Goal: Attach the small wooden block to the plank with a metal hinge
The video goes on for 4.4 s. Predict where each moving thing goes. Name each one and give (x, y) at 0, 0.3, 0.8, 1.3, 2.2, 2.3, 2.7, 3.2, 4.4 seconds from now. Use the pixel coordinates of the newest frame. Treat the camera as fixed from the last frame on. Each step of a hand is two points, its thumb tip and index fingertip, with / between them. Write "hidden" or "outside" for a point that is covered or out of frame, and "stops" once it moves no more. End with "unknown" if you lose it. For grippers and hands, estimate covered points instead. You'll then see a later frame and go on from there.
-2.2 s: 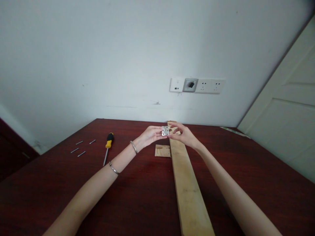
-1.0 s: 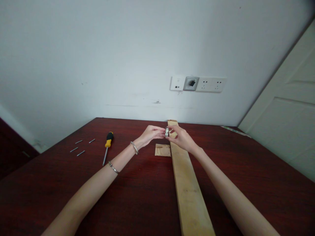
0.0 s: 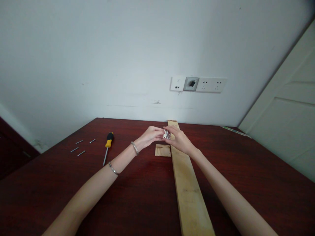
metal hinge: (166, 134) (165, 133) (167, 141) (168, 145) (170, 147) (170, 147) (170, 150) (171, 152) (168, 151)
left hand: (167, 133)/(167, 135) (165, 131)/(165, 131) (166, 148)/(167, 133) (168, 151)/(170, 142) (171, 154)/(171, 144) (171, 154)/(171, 144) (171, 156)/(171, 148) (171, 157)/(171, 150) (169, 157)/(168, 149)
right hand: (165, 139)/(162, 128) (169, 131)/(168, 126) (166, 138)/(167, 135) (168, 141)/(170, 138) (170, 155)/(168, 145) (170, 155)/(168, 145) (172, 155)/(170, 146) (173, 155)/(170, 148) (178, 145)/(177, 137)

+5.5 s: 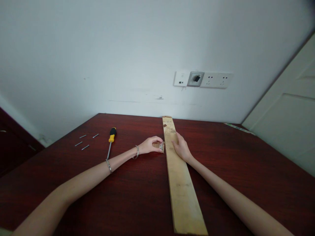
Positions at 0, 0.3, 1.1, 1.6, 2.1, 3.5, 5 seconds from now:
metal hinge: (161, 147) (161, 145) (162, 144) (162, 136) (162, 141) (163, 147) (163, 147)
left hand: (162, 152)/(163, 143) (162, 150)/(163, 142) (162, 149)/(162, 142) (163, 141)/(165, 132) (162, 146)/(164, 139) (161, 153)/(162, 145) (161, 154)/(162, 145)
right hand: (173, 140)/(174, 132) (173, 140)/(173, 132) (173, 141)/(172, 132) (168, 142)/(163, 131) (167, 144)/(165, 136) (165, 150)/(163, 144) (165, 151)/(163, 144)

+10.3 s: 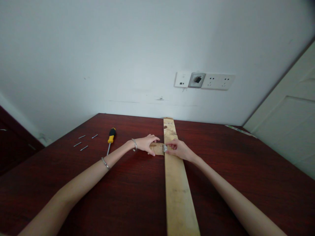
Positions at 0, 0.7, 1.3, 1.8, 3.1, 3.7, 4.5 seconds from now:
silver screw: (84, 148) (84, 148) (84, 148) (84, 148) (84, 148) (86, 149) (143, 121)
left hand: (155, 158)/(160, 141) (156, 158)/(161, 142) (156, 157)/(161, 141) (155, 155)/(161, 140) (80, 152)/(80, 152) (82, 152)/(82, 152) (143, 125)/(142, 125)
right hand: (166, 152)/(165, 145) (166, 151)/(165, 146) (168, 147)/(166, 143) (169, 148)/(167, 144) (173, 141)/(172, 139) (174, 142)/(172, 139) (175, 137)/(172, 136)

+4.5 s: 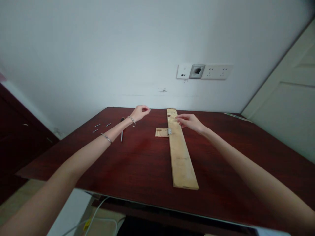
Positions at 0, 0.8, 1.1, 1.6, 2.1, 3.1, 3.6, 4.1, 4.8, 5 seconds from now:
silver screw: (150, 109) (170, 116) (170, 116) (170, 117) (170, 118) (170, 130) (169, 131) (169, 131) hidden hidden
left hand: (149, 111)/(149, 112) (170, 118)/(169, 119) (169, 118)/(169, 119) (170, 119)/(170, 120) (170, 120)/(170, 120) (161, 117)/(162, 118) (161, 117)/(162, 119) (162, 118)/(163, 120) (148, 117)/(149, 117) (124, 121)/(126, 120)
right hand: (177, 120)/(175, 120) (172, 116)/(170, 116) (171, 118)/(169, 117) (171, 119)/(169, 118) (171, 119)/(171, 120) (170, 127)/(169, 128) (170, 128)/(170, 129) (170, 129)/(169, 128) (173, 128)/(171, 127) (172, 129)/(171, 128)

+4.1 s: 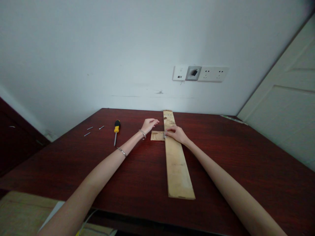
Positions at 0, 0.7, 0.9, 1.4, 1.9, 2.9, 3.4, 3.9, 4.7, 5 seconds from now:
silver screw: (101, 127) (101, 127) (101, 127) (101, 127) (102, 128) (166, 123) (170, 130) (166, 134) (167, 135) hidden
left hand: (158, 120)/(159, 123) (143, 120)/(145, 120) (119, 124)/(121, 123) (101, 131)/(100, 132) (103, 129)/(102, 130) (166, 125)/(167, 125) (159, 123)/(161, 124) (157, 123)/(159, 123) (157, 124)/(159, 124) (147, 120)/(148, 120)
right hand: (166, 133)/(165, 131) (169, 132)/(167, 130) (169, 132)/(167, 131) (169, 132)/(167, 132) (169, 132)/(167, 131) (167, 124)/(166, 124) (168, 131)/(167, 132) (166, 135)/(165, 135) (167, 137)/(166, 134) (169, 133)/(168, 133)

